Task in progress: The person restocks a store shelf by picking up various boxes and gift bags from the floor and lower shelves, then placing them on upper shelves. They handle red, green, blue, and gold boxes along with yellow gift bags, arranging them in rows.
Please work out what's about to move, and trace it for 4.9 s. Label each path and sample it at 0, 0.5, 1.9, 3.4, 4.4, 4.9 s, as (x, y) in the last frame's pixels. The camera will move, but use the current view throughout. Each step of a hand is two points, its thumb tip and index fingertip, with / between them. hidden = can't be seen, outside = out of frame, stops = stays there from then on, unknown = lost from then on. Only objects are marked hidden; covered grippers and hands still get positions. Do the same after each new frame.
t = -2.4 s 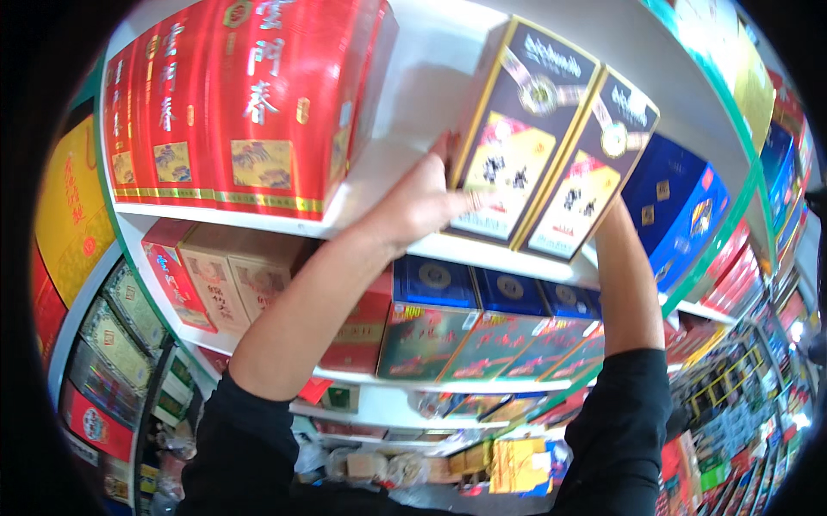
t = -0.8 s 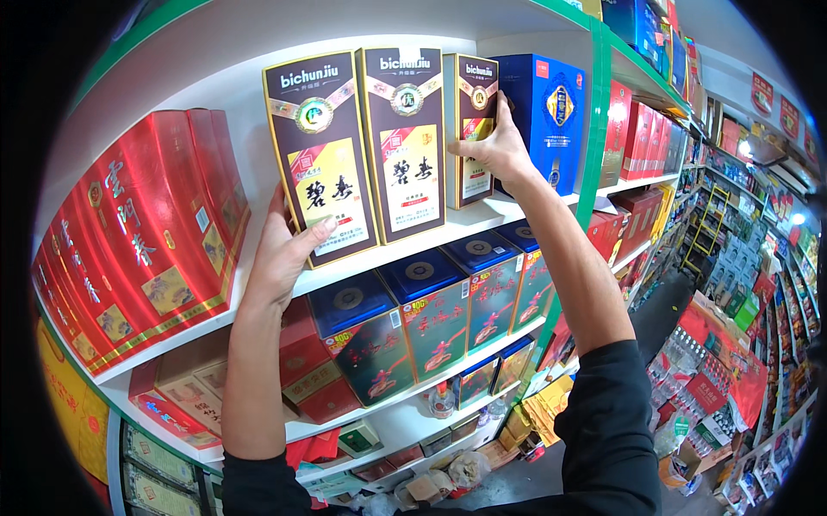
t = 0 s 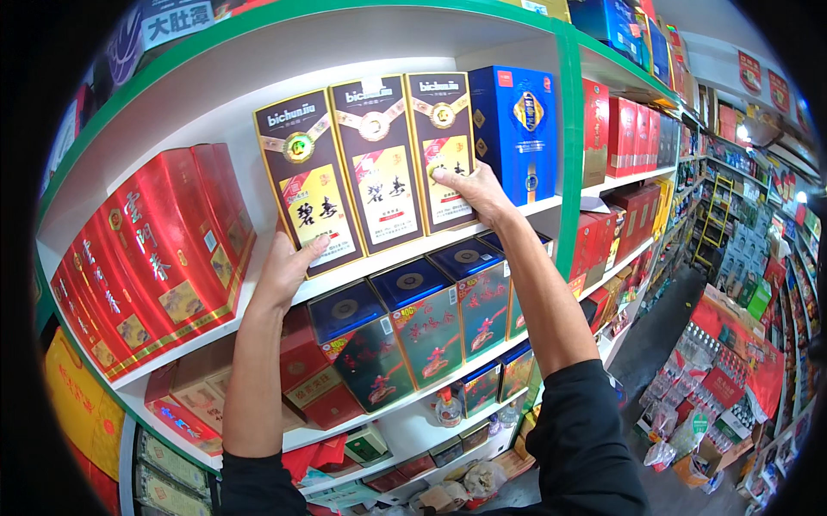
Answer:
brown and yellow bichunjiu box: (305, 183) (305, 181) (313, 181) (376, 237) stops
brown and yellow bichunjiu box: (379, 164) (362, 160) stops
blue liquor box with gold emblem: (517, 133) (512, 131) (526, 158) stops
left hand: (329, 234)/(321, 210) (321, 235)/(314, 218) (325, 242)/(319, 230) (323, 409)/(319, 371) (414, 444)/(409, 451) (399, 447)/(395, 454)
right hand: (430, 172)/(437, 162) (488, 173)/(555, 144) (445, 202)/(486, 165) (455, 510)/(461, 512) (508, 471)/(508, 479) (529, 432)/(546, 426)

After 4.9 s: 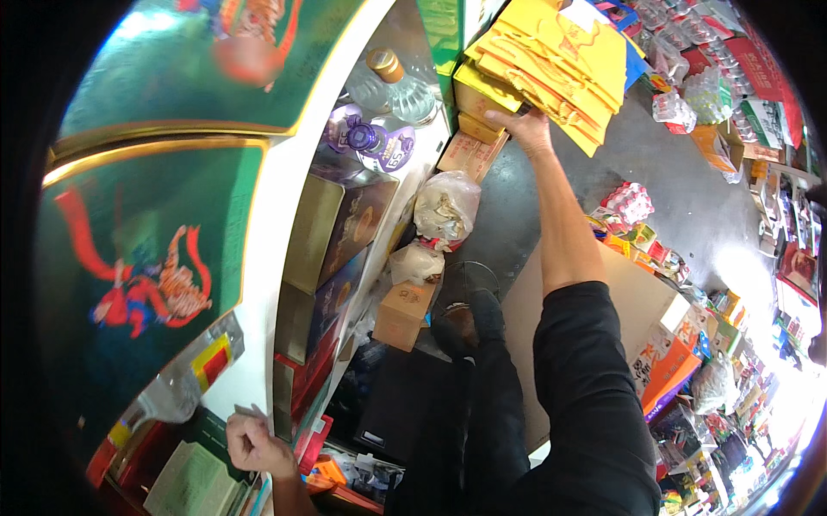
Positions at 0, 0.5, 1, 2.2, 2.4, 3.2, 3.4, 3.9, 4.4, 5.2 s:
gold liquor box: (483, 98) (482, 109) (458, 182) (483, 471) outside outside outside outside outside outside
left hand: (246, 415)/(257, 428) (246, 423)/(255, 432) (245, 420)/(252, 433) (293, 376)/(284, 369) outside/(302, 456) outside outside outside/(311, 503) outside/(259, 495) (368, 481)/(345, 463)
right hand: (484, 111)/(512, 84) (492, 114)/(510, 92) (462, 181)/(500, 133) (546, 469)/(577, 279) outside/(580, 498) unknown

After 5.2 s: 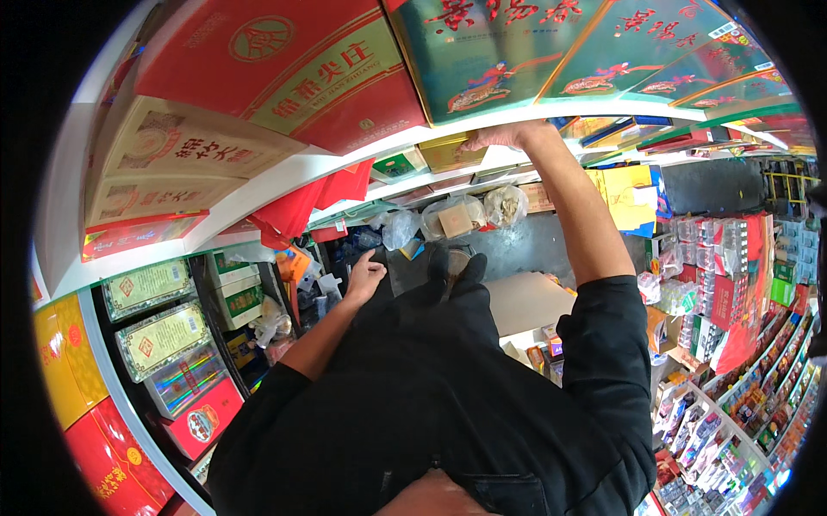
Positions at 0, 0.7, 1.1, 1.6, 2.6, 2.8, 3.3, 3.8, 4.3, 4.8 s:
gold liquor box: (451, 151) (474, 143) (474, 143) (447, 148) (457, 137) (457, 139) (455, 144) (449, 148) (455, 152) (455, 152)
left hand: (384, 270)/(373, 250) (388, 266)/(383, 246) (380, 258)/(377, 240) (402, 255)/(401, 237) (418, 252)/(416, 235) (386, 233)/(384, 215) (341, 191)/(311, 156) (351, 164)/(303, 135) (348, 166)/(310, 141) (345, 167)/(311, 142)
right hand: (466, 152)/(458, 114) (430, 170)/(419, 139) (424, 170)/(461, 138) (446, 149)/(436, 106) (465, 140)/(458, 96) (468, 140)/(459, 94) (465, 140)/(457, 98) (458, 146)/(446, 96) (476, 172)/(496, 135) (558, 102)/(579, 111)

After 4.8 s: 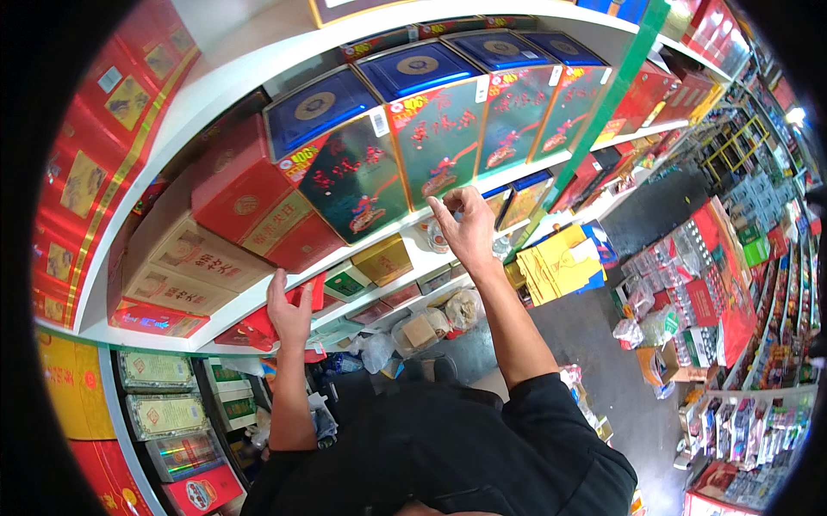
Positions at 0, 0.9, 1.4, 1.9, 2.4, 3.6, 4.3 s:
green liquor box with blue top: (340, 161) (346, 154) (338, 140) (315, 157) (321, 152) (337, 241) hidden
left hand: (306, 285)/(281, 268) (317, 285)/(283, 266) (317, 285)/(282, 265) (318, 285)/(286, 263) (320, 282)/(287, 260) (408, 311)/(307, 227) unknown
right hand: (430, 203)/(448, 203) (354, 214)/(377, 213) (345, 185)/(363, 186) (340, 121)/(315, 97) (326, 141)/(304, 114) (436, 293)/(237, 172) unknown

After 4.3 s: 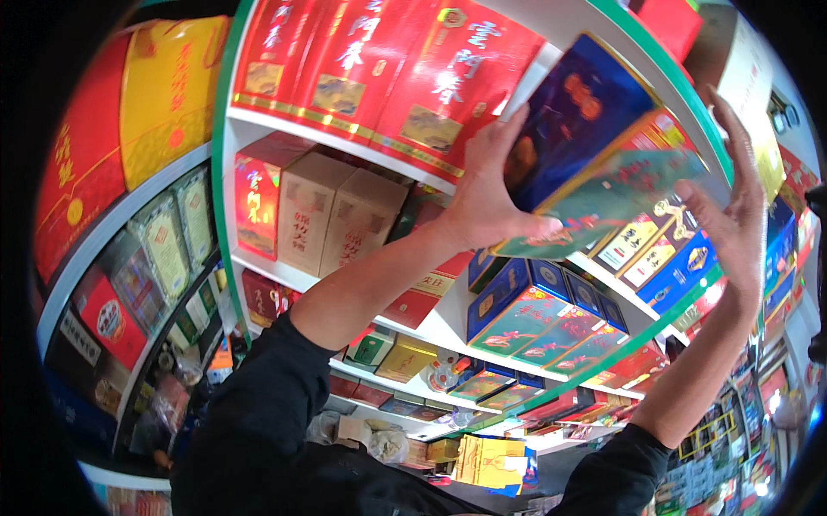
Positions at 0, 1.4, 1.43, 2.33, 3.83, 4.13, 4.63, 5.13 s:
green liquor box with blue top: (588, 155) (559, 132) (559, 128) (554, 139) (540, 186) hidden hidden hidden
red liquor box with gold band: (426, 286) (426, 286) (426, 286) (426, 286) (408, 250) stops
left hand: (554, 232)/(519, 106) (544, 185)/(493, 123) (545, 182)/(493, 124) (539, 172)/(539, 148) (361, 327)/(360, 289) (350, 319)/(356, 293) (342, 320)/(353, 297) (348, 324)/(357, 298)
right hand: (671, 186)/(704, 95) (556, 407)/(566, 391) (555, 410)/(565, 394) (506, 435)/(517, 419) (388, 294)/(419, 277) (386, 295)/(427, 288) (400, 363)/(429, 356) (389, 343)/(423, 332)

